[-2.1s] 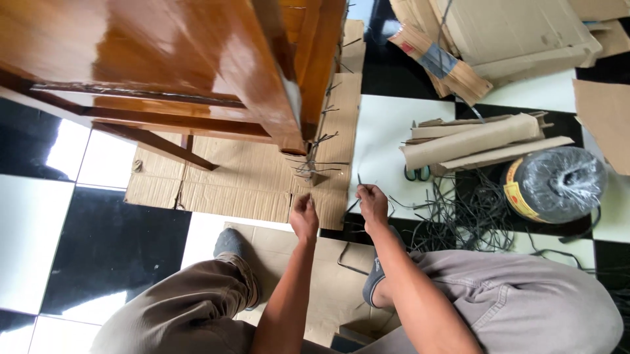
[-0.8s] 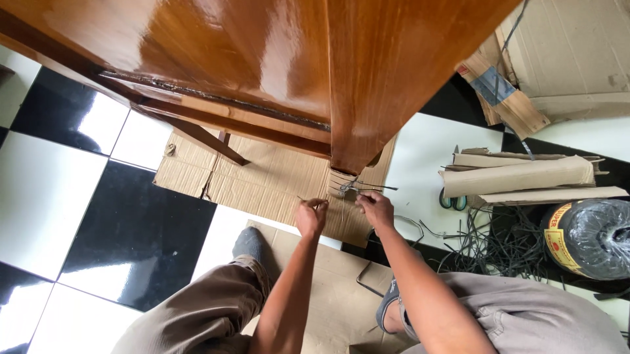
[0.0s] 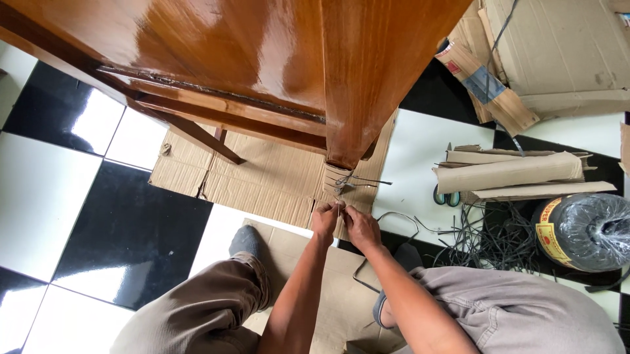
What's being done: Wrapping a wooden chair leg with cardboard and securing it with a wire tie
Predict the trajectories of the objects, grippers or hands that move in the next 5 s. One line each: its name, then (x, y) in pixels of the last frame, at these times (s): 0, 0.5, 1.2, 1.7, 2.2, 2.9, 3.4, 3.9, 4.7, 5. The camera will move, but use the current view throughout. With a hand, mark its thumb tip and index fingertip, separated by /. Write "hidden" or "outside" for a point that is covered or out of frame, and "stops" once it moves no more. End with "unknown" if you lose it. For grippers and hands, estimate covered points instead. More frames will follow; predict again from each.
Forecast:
left hand: (342, 204)/(342, 208) (341, 207)/(341, 208) (339, 209)/(338, 209) (327, 198)/(331, 201) (323, 194)/(335, 199) (334, 204)/(334, 202) (326, 202)/(328, 203) (337, 205)/(337, 206) (343, 206)/(343, 206) (341, 211)/(343, 207)
right hand: (346, 214)/(345, 216) (344, 200)/(343, 199) (345, 207)/(341, 205) (343, 207)/(341, 206) (341, 205)/(341, 206) (349, 203)/(350, 201) (355, 197)/(356, 198) (358, 204)/(357, 206) (340, 199)/(342, 200) (343, 198)/(343, 197)

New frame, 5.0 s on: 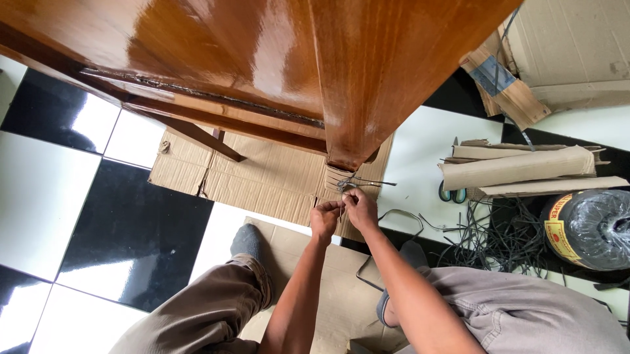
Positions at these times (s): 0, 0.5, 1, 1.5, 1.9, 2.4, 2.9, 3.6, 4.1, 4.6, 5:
left hand: (343, 210)/(345, 205) (337, 205)/(337, 206) (338, 199)/(340, 201) (338, 198)/(340, 199) (337, 198)/(340, 199) (338, 199)/(340, 196) (340, 201)/(340, 200) (332, 197)/(335, 198) (348, 200)/(349, 199) stops
right hand: (345, 196)/(344, 195) (346, 201)/(341, 198) (345, 200)/(344, 198) (346, 201)/(347, 197) (346, 200)/(342, 196) (347, 202)/(343, 198) (347, 202)/(344, 199) (355, 202)/(358, 203) (353, 206)/(356, 206) (350, 206)/(352, 210) (349, 214)/(352, 216)

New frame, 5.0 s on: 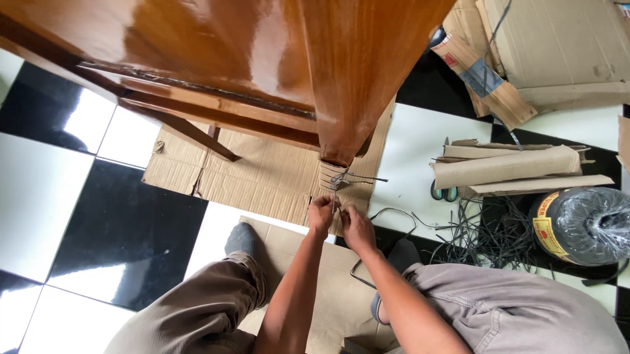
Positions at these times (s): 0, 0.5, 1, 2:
black plastic tie string: (336, 200) (342, 185) stops
left hand: (336, 198)/(339, 201) (331, 215)/(331, 214) (327, 217)/(328, 215) (251, 160)/(260, 165)
right hand: (341, 212)/(345, 214) (371, 213)/(375, 205) (369, 221)/(369, 210) (392, 165)/(397, 156)

